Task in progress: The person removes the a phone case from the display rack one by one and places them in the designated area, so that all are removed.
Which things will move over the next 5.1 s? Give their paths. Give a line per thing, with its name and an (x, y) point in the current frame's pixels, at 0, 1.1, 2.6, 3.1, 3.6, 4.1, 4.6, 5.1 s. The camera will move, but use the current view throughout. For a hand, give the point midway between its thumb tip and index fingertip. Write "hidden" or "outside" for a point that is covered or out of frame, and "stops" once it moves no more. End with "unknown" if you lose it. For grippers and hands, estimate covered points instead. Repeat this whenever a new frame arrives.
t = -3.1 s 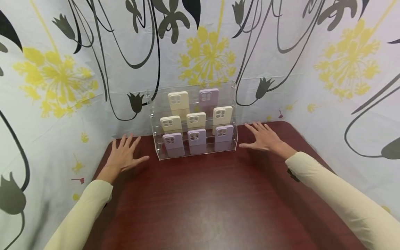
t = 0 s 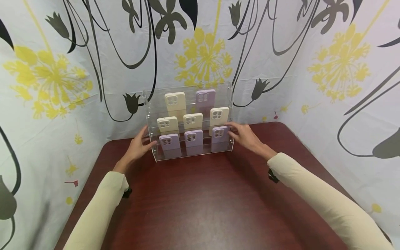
lavender phone case: (220, 139) (219, 136) (210, 134) (198, 143) (185, 152) (167, 165) (157, 172) (147, 181)
right hand: (230, 128) (230, 125) (220, 120) (208, 128) (194, 136) (176, 147) (167, 154) (158, 162)

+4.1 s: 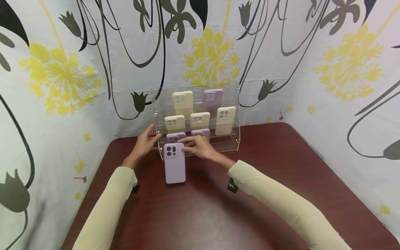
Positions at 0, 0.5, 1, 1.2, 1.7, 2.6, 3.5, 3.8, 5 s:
lavender phone case: (175, 163) (165, 170) (154, 179) (151, 182) (148, 185) stops
right hand: (183, 146) (174, 153) (164, 160) (162, 164) (159, 167) (164, 166) (191, 159) (198, 158) (216, 141)

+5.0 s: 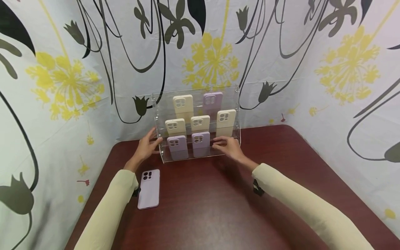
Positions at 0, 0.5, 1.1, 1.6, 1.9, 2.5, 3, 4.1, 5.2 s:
lavender phone case: (201, 144) (201, 144) (201, 142) (199, 136) (197, 134) (191, 144) (182, 155) (169, 177) (167, 184)
right hand: (217, 143) (212, 136) (211, 134) (210, 128) (210, 126) (201, 131) (192, 142) (178, 161) (177, 169)

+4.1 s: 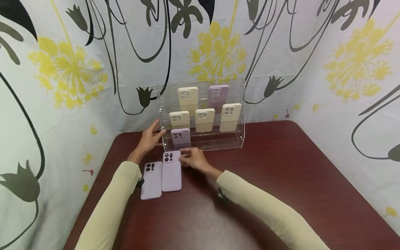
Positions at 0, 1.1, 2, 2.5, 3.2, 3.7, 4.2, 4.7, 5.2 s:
lavender phone case: (182, 140) (182, 140) (182, 140) (182, 140) (182, 140) (183, 141) (183, 139) (184, 133) (185, 131)
right hand: (182, 155) (181, 163) (188, 155) (194, 149) (194, 138) (191, 133) (192, 131) (193, 124) (195, 119)

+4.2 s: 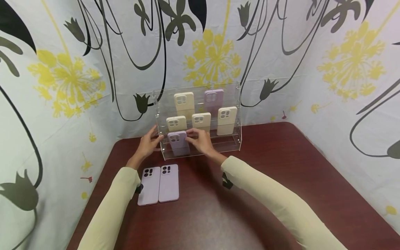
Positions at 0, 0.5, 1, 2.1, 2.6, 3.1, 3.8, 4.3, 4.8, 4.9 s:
lavender phone case: (179, 143) (179, 137) (181, 135) (185, 157) (186, 163) (187, 170) (188, 178) stops
right hand: (189, 135) (190, 129) (192, 123) (193, 144) (195, 147) (195, 154) (196, 162) stops

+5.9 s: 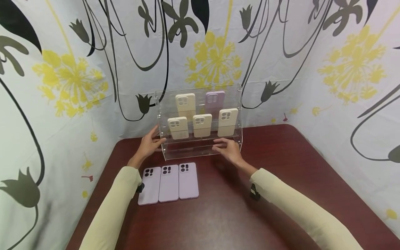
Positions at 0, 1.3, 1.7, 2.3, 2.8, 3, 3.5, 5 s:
cream phone case: (227, 122) (227, 122) (227, 122) (226, 122) (226, 119) (225, 117) (226, 114) (210, 155)
right hand: (217, 145) (241, 119) (240, 113) (238, 113) (239, 111) (238, 109) (239, 106) (219, 142)

